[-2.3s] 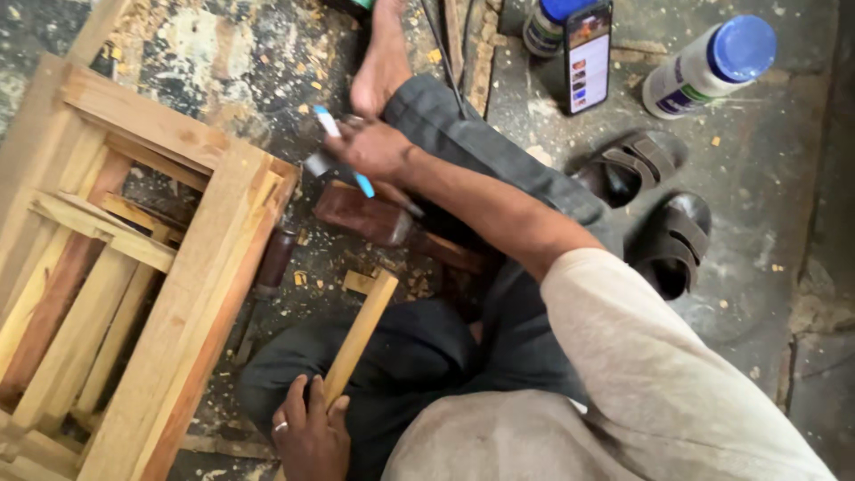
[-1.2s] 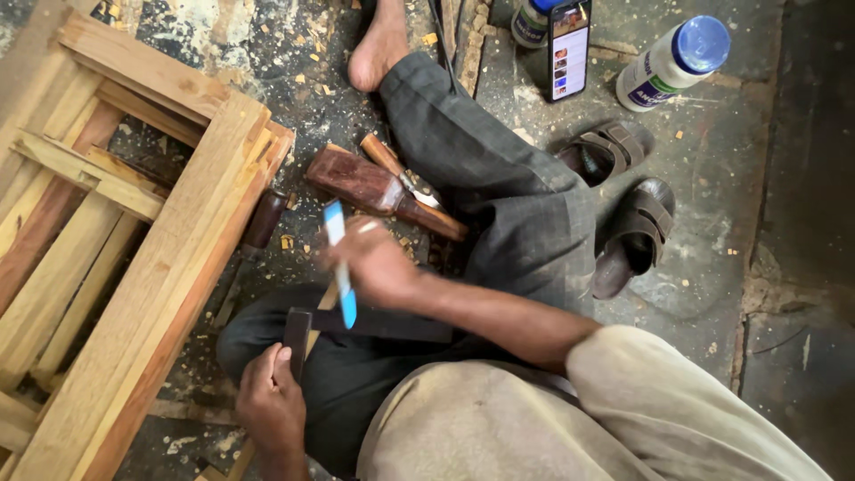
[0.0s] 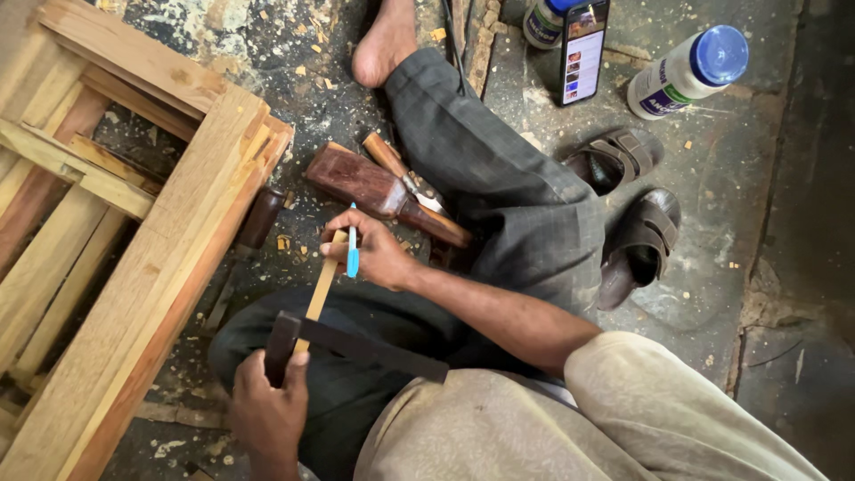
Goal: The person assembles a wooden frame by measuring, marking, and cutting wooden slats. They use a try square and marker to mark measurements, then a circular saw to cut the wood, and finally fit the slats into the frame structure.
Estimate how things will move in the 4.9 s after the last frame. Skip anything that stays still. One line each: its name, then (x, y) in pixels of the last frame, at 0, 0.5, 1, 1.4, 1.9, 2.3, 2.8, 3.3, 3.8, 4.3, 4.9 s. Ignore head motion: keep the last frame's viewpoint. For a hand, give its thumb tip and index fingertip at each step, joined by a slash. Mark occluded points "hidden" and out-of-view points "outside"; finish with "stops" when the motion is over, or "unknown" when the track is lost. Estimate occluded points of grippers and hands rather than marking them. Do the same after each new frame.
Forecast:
light wooden slat: (299, 353) (295, 376) (269, 399) (274, 392) (275, 384) stops
dark metal try square: (341, 343) (351, 325) (307, 363) (309, 354) (315, 340) stops
blue and white pen: (353, 240) (393, 225) (368, 228) stops
left hand: (306, 354)/(265, 353) (323, 346)/(270, 327) (292, 381)/(244, 381) (296, 371)/(242, 374) (301, 354)/(237, 347) stops
right hand: (328, 248)/(331, 235) (347, 244)/(339, 228) (339, 223)/(329, 224) stops

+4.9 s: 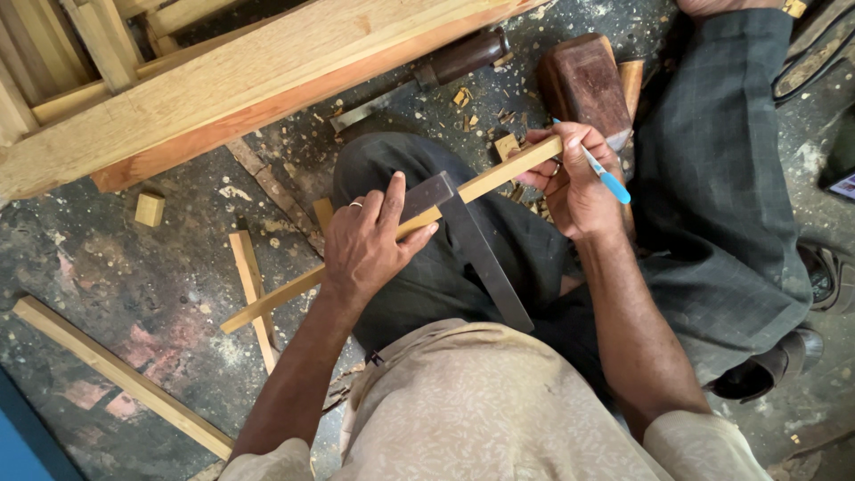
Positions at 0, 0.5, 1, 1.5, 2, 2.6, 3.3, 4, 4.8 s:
light wooden slat: (399, 228) (401, 228) (400, 229) (397, 231) (386, 237) (386, 240) (395, 227) (387, 210) (378, 230)
dark metal try square: (464, 226) (464, 226) (465, 225) (464, 224) (461, 224) (461, 222) (466, 218) (402, 176) (443, 219)
blue and white pen: (592, 160) (593, 162) (592, 159) (541, 252) (516, 245) (507, 238) (619, 175) (588, 145) (577, 148)
left hand: (434, 228)/(400, 174) (434, 228)/(401, 175) (437, 228)/(400, 178) (436, 228)/(401, 180) (433, 229)/(398, 181) (434, 229)/(400, 182) (433, 222)/(400, 176) (340, 151)/(317, 177) (415, 210)/(377, 204)
right hand: (575, 138)/(557, 131) (575, 140)/(557, 133) (575, 137)/(560, 130) (508, 234)/(507, 215) (485, 225)/(481, 213) (480, 220)/(476, 208) (586, 152)/(583, 134) (553, 135)/(565, 118) (548, 146)/(546, 130)

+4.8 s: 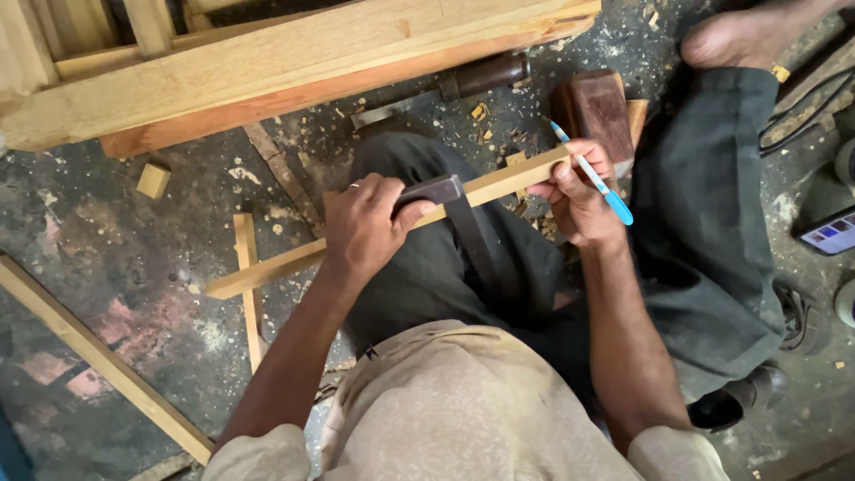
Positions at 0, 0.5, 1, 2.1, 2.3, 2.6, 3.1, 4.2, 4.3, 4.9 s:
light wooden slat: (394, 223) (391, 220) (397, 209) (396, 207) (397, 206) (390, 208) (389, 210) (392, 205) stops
dark metal try square: (462, 220) (459, 212) (458, 203) (457, 199) (455, 196) (457, 197) (454, 197) stops
blue and white pen: (590, 172) (594, 169) (590, 161) (586, 159) (587, 161) (614, 200) (505, 217) (499, 228) (496, 228) (491, 228)
left hand: (436, 208)/(399, 197) (435, 204)/(406, 179) (436, 212)/(415, 167) (435, 211)/(414, 163) (434, 211)/(412, 160) (432, 214)/(413, 154) (431, 216)/(411, 155) stops
right hand: (565, 166)/(564, 152) (567, 155)/(562, 152) (565, 154)/(565, 143) (564, 153)/(563, 140) (564, 150)/(561, 138) (583, 159)/(589, 140) (479, 198)/(478, 182) (477, 206)/(478, 194) stops

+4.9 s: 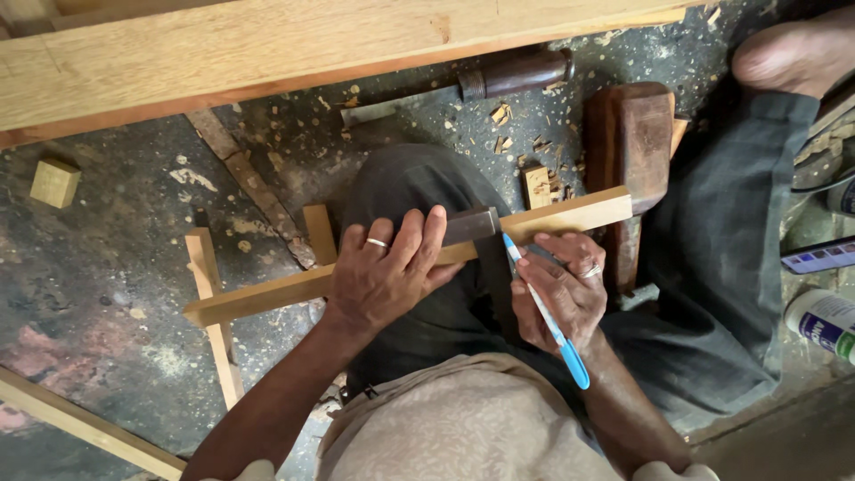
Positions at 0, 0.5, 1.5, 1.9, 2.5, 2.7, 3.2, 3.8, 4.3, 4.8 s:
light wooden slat: (414, 258) (416, 257) (412, 257) (411, 261) (410, 270) (410, 269) (410, 267) (500, 81) outside outside
dark metal try square: (490, 249) (490, 247) (488, 245) (493, 249) (501, 258) (498, 257) (488, 261) (621, 109) outside outside
blue and white pen: (545, 310) (544, 310) (549, 303) (612, 312) (575, 260) (571, 208) (561, 233) (742, 88) (559, 271) (558, 234)
left hand: (457, 261)/(441, 209) (459, 263)/(439, 208) (458, 262)/(437, 203) (455, 268)/(438, 206) (462, 267)/(441, 209) (459, 268)/(441, 210) (463, 266)/(434, 217) (572, 113)/(582, 2) outside outside
right hand: (517, 276)/(522, 266) (518, 275)/(523, 266) (520, 268)/(521, 253) (558, 272)/(560, 255) (525, 263)/(530, 253) (524, 217)/(526, 204) (559, 238)/(559, 200) (701, 107)/(757, 41) (555, 252)/(554, 238) outside

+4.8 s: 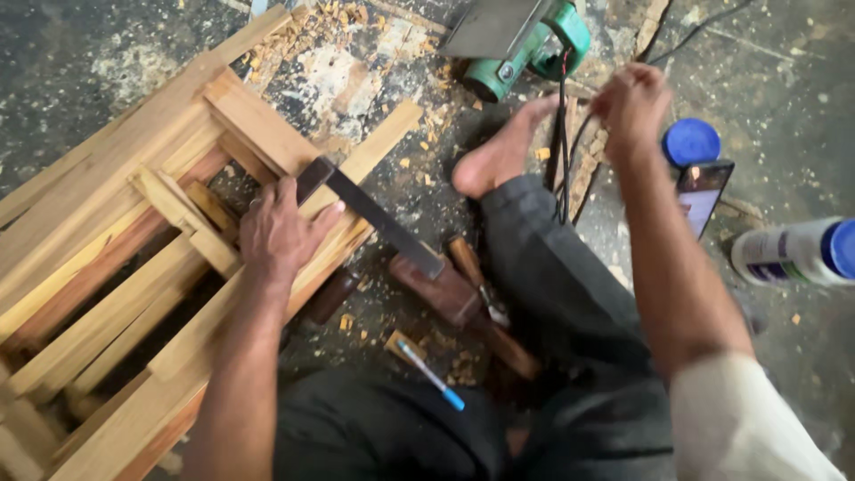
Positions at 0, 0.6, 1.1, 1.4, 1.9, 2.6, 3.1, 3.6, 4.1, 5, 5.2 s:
light wooden slat: (291, 235) (289, 235) (310, 220) (302, 237) (284, 247) (283, 248) (283, 249) (283, 250) (281, 249) (271, 260) (268, 260)
dark metal try square: (361, 204) (360, 196) (371, 202) (383, 187) (373, 182) (374, 187) stops
green circular saw: (518, 40) (508, 28) (503, 68) (462, 160) (424, 152) (409, 151) (403, 153) (395, 153) (381, 150) (350, 130) (343, 105)
left hand: (339, 207)/(289, 177) (338, 208)/(289, 181) (353, 213)/(310, 178) (356, 197)/(307, 161) (352, 196)/(301, 162) (352, 199)/(301, 168) (354, 199)/(302, 171) (356, 198)/(301, 170) stops
right hand: (645, 67)/(616, 91) (566, 37)/(557, 33) (546, 90)/(530, 75) (522, 145)/(495, 81) (484, 113)/(480, 111) (484, 107)/(487, 125) (483, 110)/(485, 121) (480, 109)/(483, 128) (473, 106)/(475, 122) (438, 74)/(446, 114) (406, 41)/(413, 68)

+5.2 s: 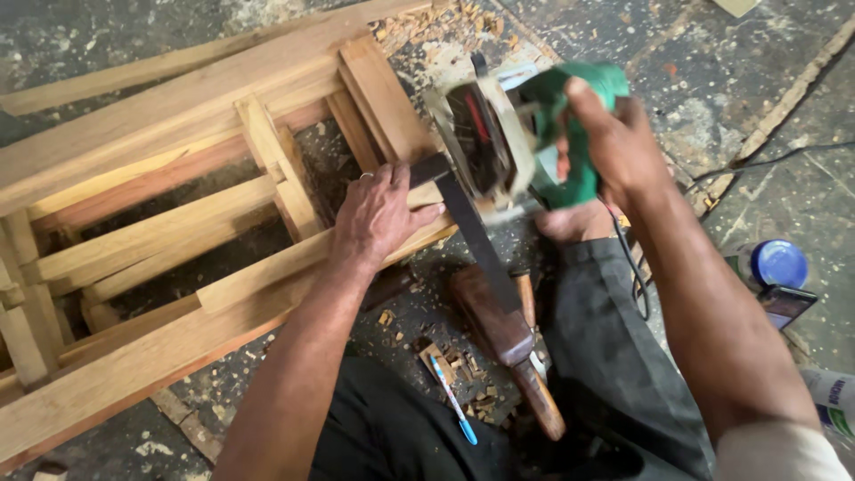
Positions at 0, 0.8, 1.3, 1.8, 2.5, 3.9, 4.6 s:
light wooden slat: (334, 244) (340, 243) (346, 240) (332, 240) (355, 238) outside outside
dark metal try square: (461, 210) (444, 218) (442, 217) (434, 212) (498, 179) (526, 235) (526, 235)
green circular saw: (528, 138) (652, 106) (681, 122) stops
left hand: (441, 210)/(398, 161) (436, 217)/(388, 167) (437, 216)/(390, 166) (427, 215)/(378, 165) (410, 233)/(368, 173) outside/(348, 470) outside
right hand: (573, 88)/(562, 113) (727, 57)/(693, 68) (746, 127)/(720, 126) (739, 145)/(725, 141) (482, 268)/(517, 237) outside/(515, 443) (518, 422)/(535, 387)

